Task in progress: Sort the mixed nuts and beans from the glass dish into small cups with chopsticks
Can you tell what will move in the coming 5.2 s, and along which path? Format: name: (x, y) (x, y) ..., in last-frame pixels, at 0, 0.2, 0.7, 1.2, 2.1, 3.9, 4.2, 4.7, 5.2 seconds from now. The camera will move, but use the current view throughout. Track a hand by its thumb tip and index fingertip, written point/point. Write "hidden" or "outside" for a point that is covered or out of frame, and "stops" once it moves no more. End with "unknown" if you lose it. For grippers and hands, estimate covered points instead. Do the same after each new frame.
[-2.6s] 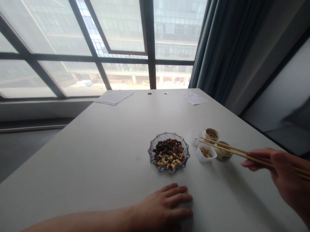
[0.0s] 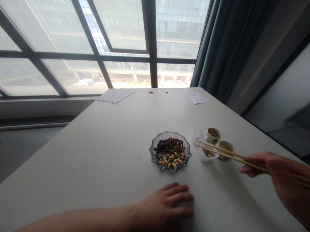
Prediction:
pair of wooden chopsticks: hidden (223, 170) (228, 168) (234, 168) (245, 170) (258, 166) (239, 167) (225, 166) (214, 163)

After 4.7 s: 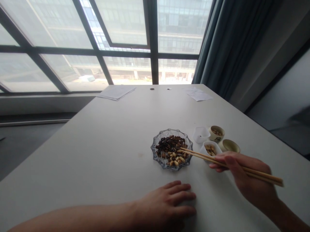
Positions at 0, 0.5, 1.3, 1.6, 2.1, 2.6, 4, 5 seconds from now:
pair of wooden chopsticks: (231, 166) (219, 162) (276, 169) (228, 158) (251, 160) (269, 158) (263, 161) (264, 147)
right hand: (224, 158)/(216, 159) (212, 154)/(207, 162) (267, 155)/(253, 158) (218, 146)/(213, 156) (237, 143)/(229, 151) (259, 148)/(250, 150) (250, 149)/(240, 153) (252, 136)/(247, 137)

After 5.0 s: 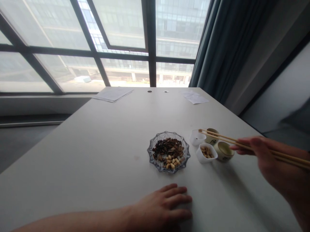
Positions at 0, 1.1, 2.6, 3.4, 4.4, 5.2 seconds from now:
pair of wooden chopsticks: (255, 149) (210, 165) (211, 164) (243, 155) (209, 155) (253, 156)
right hand: (243, 138)/(239, 139) (202, 158)/(195, 165) (202, 157)/(200, 168) (237, 145)/(232, 148) (198, 143)/(197, 154) (238, 141)/(230, 150)

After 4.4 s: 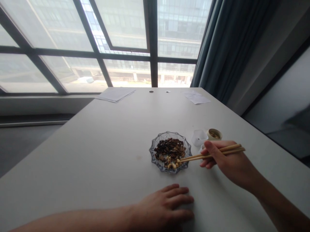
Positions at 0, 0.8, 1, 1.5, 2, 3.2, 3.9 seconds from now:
pair of wooden chopsticks: (212, 155) (257, 157) (217, 161) (232, 157) (260, 152) hidden (205, 164)
right hand: (201, 143)/(200, 154) (242, 142)/(233, 150) (205, 149)/(203, 163) (215, 143)/(212, 154) (253, 139)/(247, 145) unknown

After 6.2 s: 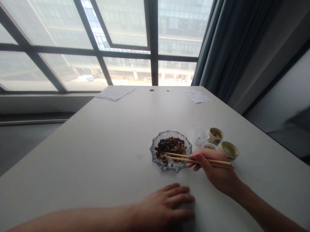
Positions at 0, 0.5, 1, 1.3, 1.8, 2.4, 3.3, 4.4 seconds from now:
pair of wooden chopsticks: (200, 161) (213, 164) (249, 168) (280, 168) (198, 148) (183, 130) (186, 132) (205, 123)
left hand: outside/(193, 218) (185, 231)/(193, 219) outside/(193, 219) (183, 228)/(193, 218) (184, 229)/(192, 216) (186, 219)/(192, 215) (184, 222)/(192, 215) (185, 223)/(191, 217)
right hand: (194, 154)/(189, 164) (206, 156)/(200, 165) (243, 156)/(231, 158) (271, 153)/(261, 157) (188, 143)/(197, 157) (171, 128)/(182, 139) (176, 123)/(183, 137) (196, 111)/(200, 127)

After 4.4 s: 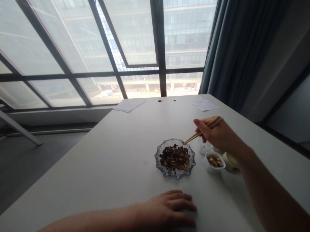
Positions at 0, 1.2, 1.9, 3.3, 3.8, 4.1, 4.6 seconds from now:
pair of wooden chopsticks: (202, 131) (197, 136) (202, 132) (229, 124) (191, 138) (188, 140) (186, 142)
left hand: outside/(194, 228) outside/(193, 227) outside/(194, 228) outside/(195, 229) outside/(195, 228) outside/(194, 227) (186, 230)/(194, 227)
right hand: (192, 120)/(199, 135) (185, 127)/(195, 140) (191, 123)/(200, 137) (214, 113)/(219, 126) (181, 132)/(193, 143) (178, 133)/(190, 145) (175, 137)/(189, 146)

